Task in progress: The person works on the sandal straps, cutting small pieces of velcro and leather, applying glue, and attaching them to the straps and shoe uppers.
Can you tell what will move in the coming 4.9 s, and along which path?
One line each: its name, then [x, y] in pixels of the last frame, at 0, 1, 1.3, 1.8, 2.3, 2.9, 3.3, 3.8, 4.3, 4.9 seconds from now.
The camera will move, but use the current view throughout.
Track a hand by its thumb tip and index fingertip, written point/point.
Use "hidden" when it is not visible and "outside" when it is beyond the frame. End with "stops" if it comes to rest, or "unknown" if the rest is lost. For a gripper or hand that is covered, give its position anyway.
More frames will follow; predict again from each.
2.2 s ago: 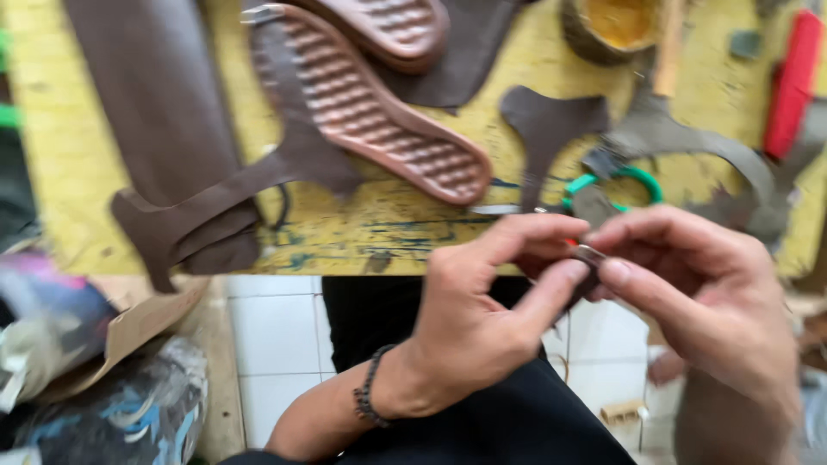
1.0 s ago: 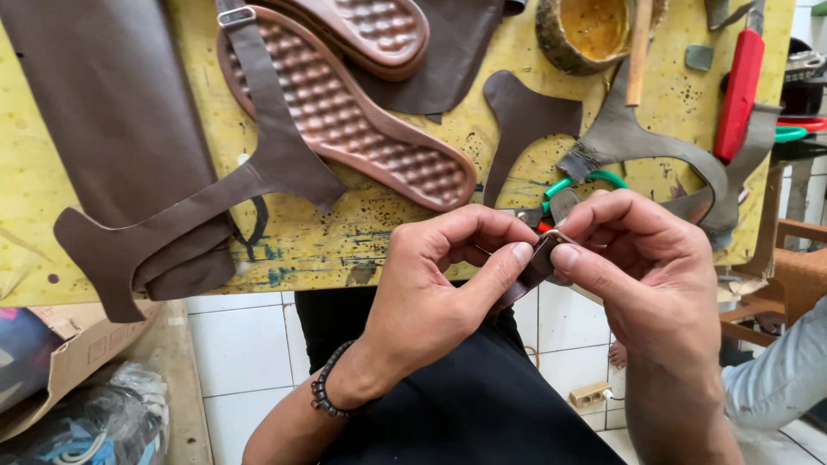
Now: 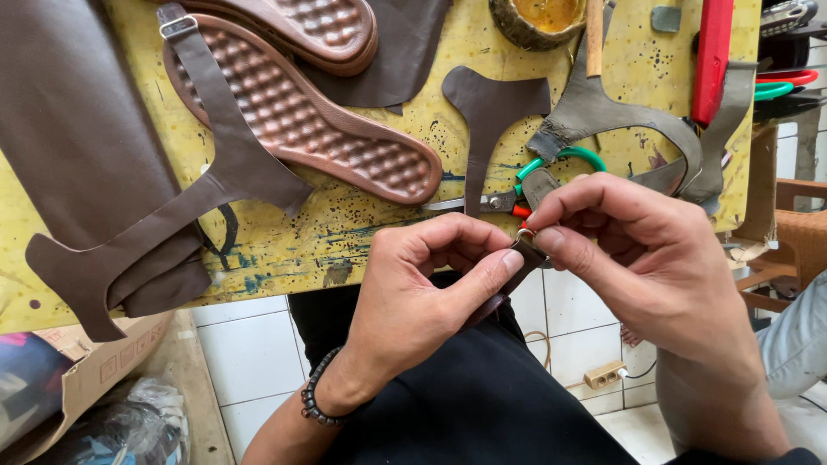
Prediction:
brown leather sandal strap with buckle and folded tab: [474, 194] [482, 187] [485, 187] [498, 270] [524, 239] [499, 234] [493, 231] [490, 213] [511, 204] [366, 228]
left hand: [521, 263]/[516, 263] [528, 254]/[534, 249] [533, 248]/[534, 253] [513, 229]/[506, 227] [529, 272]/[514, 249] [506, 248]/[497, 241] [495, 254]/[482, 250] [506, 249]/[490, 243] [508, 242]/[500, 228] [394, 273]/[374, 245]
right hand: [540, 244]/[541, 232] [545, 264]/[555, 270] [547, 261]/[553, 259] [520, 288]/[525, 244] [547, 259]/[542, 251] [515, 263]/[524, 257] [522, 239]/[526, 241] [523, 223]/[523, 224] [526, 223]/[531, 221] [430, 307]/[400, 255]

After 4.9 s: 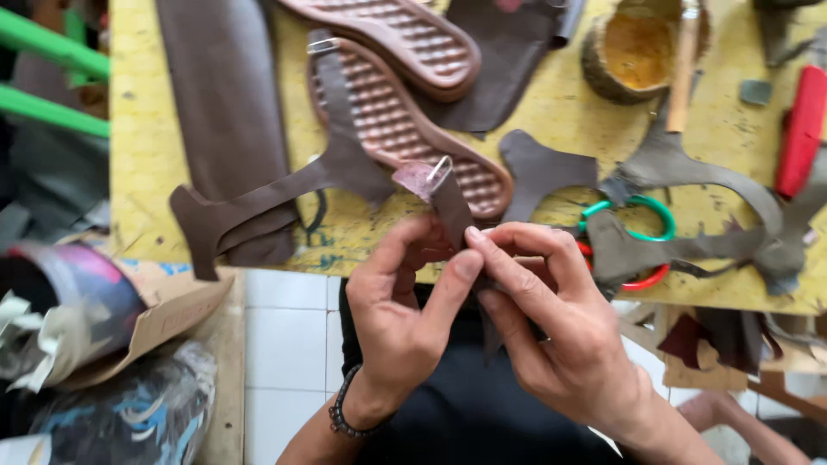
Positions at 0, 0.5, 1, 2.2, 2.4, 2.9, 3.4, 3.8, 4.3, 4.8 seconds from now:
brown leather sandal strap with buckle and folded tab: [455, 217] [410, 247] [386, 199] [472, 185] [509, 188] [549, 169] [468, 193] [420, 130] [406, 141] [402, 159]
wooden-handled glue brush: [684, 62] [684, 62] [684, 62] [684, 62] [684, 62] [699, 57] [790, 71] [746, 74] [751, 72] [646, 308]
left hand: [470, 260]/[457, 234] [412, 269]/[402, 268] [377, 227]/[376, 226] [427, 252]/[422, 235] [455, 285]/[463, 267] [476, 328]/[490, 258] [394, 314]/[407, 311] [459, 273]/[455, 263] [462, 269]/[456, 249] [472, 267]/[470, 251]
right hand: [495, 297]/[480, 244] [428, 244]/[431, 244] [407, 227]/[413, 226] [464, 267]/[466, 266] [523, 270]/[522, 265] [676, 72]/[723, 22] [770, 127]/[746, 53] [714, 62]/[684, 71] [732, 59]/[692, 74] [638, 289]/[635, 292]

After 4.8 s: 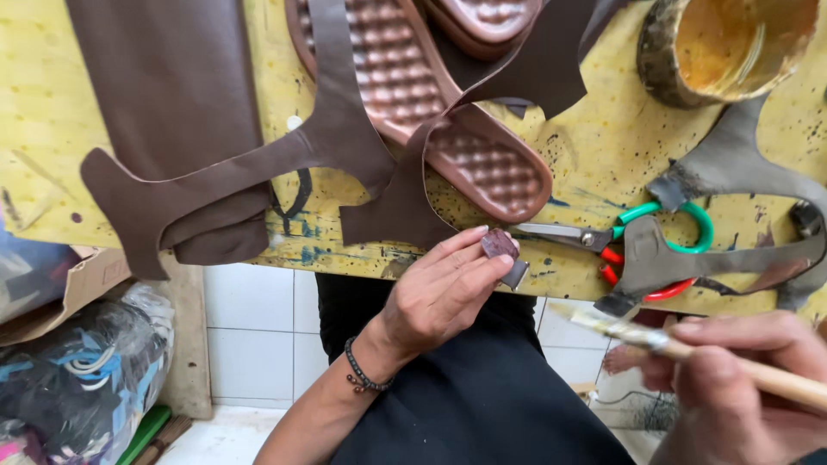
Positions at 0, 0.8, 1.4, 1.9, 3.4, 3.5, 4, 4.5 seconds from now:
wooden-handled glue brush: [711, 359] [626, 340] [629, 349] [629, 333] [620, 324] [621, 326] [638, 344] [639, 340]
right hand: [707, 339]/[692, 332] [584, 304]/[588, 306] [587, 312]/[591, 318] [588, 304]/[591, 307] [584, 293]/[587, 295] [588, 295]/[588, 298] [613, 324]/[607, 315] [622, 319]/[622, 308]

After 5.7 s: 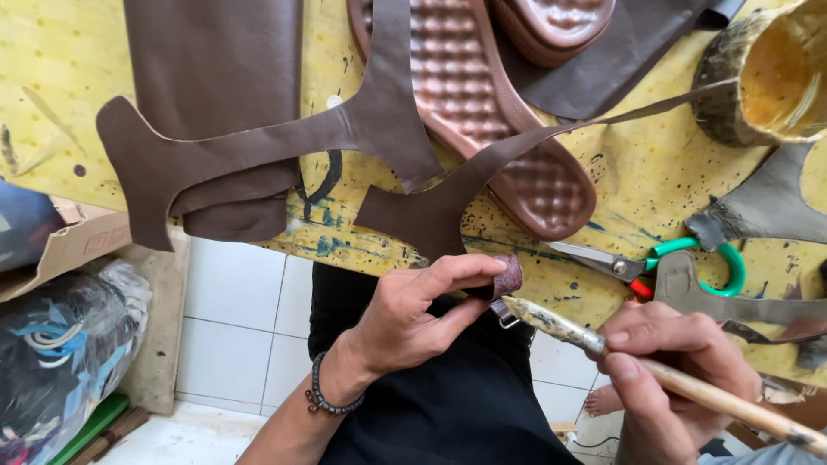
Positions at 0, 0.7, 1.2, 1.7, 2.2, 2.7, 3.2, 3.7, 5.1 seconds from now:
brown leather sandal strap with buckle and folded tab: [498, 155] [518, 193] [533, 203] [564, 199] [570, 214] [536, 181] [531, 177] [515, 169] [510, 163]
wooden-handled glue brush: [659, 372] [644, 334] [671, 327] outside outside [750, 443] [638, 420] [619, 408] [619, 400]
left hand: [488, 308]/[499, 277] [494, 315]/[520, 274] [492, 314]/[516, 267] [521, 360]/[521, 312] [544, 322]/[548, 304] [566, 319]/[557, 306] [567, 310]/[553, 312] [558, 309]/[548, 309] [559, 295]/[566, 282]
right hand: [624, 358]/[630, 354] [615, 333]/[619, 322] [644, 336]/[643, 316] outside outside [744, 446]/[748, 433] [635, 417]/[645, 406] [616, 398]/[619, 401] [606, 389]/[610, 391]

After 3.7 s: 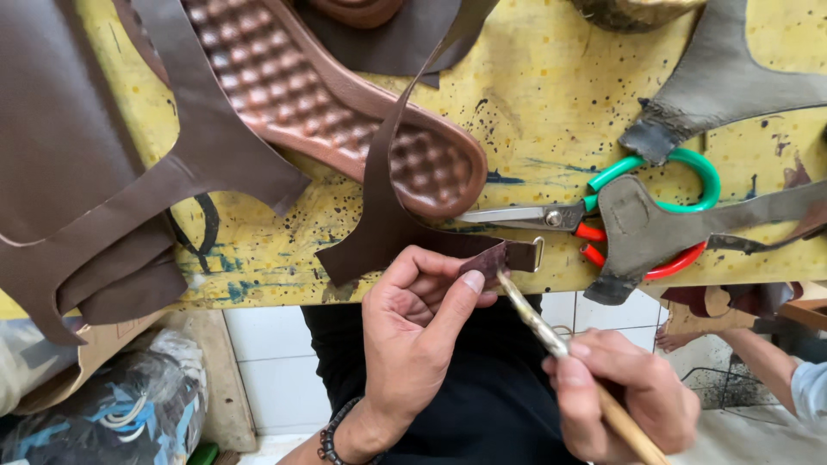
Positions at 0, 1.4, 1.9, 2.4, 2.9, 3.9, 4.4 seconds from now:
wooden-handled glue brush: [581, 372] [574, 365] [584, 336] [772, 299] outside [650, 324] [645, 318]
left hand: [477, 284]/[470, 286] [471, 270]/[484, 250] [473, 271]/[485, 250] [478, 278]/[493, 255] [481, 264]/[494, 254] [478, 252]/[490, 230] [480, 251]/[491, 234]
right hand: [574, 362]/[583, 363] [557, 356]/[565, 356] [562, 307]/[578, 312] [775, 288]/[802, 283] outside [612, 307]/[614, 294] [615, 299]/[613, 285]

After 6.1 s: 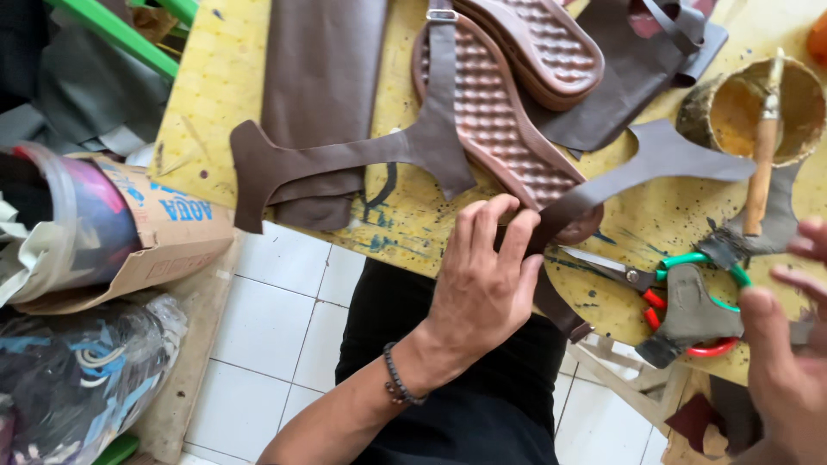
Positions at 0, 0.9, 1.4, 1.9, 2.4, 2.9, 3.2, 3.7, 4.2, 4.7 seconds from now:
brown leather sandal strap with buckle and folded tab: [575, 203] [248, 33] outside [267, 52] [248, 47] stops
brown leather sandal strap with buckle: [375, 150] [375, 150] [375, 150] [375, 150] [375, 150] [375, 150] [410, 160] [396, 124] [390, 134] [390, 134]
left hand: [538, 264]/[535, 222] [241, 55]/[231, 57] outside [263, 68]/[255, 69] [211, 67]/[227, 90] [391, 140]/[374, 131] [396, 176]/[403, 126] [401, 157]/[401, 94] [402, 80]/[390, 58] [362, 48]/outside
right hand: [759, 306]/[805, 251] [616, 340]/[636, 297] [634, 330]/[646, 291] [552, 245]/[562, 205] [494, 178]/[500, 155] [505, 201]/[544, 145] [522, 212]/[560, 152] [609, 242]/[641, 206] [621, 257]/[635, 226] [533, 181]/[543, 147]

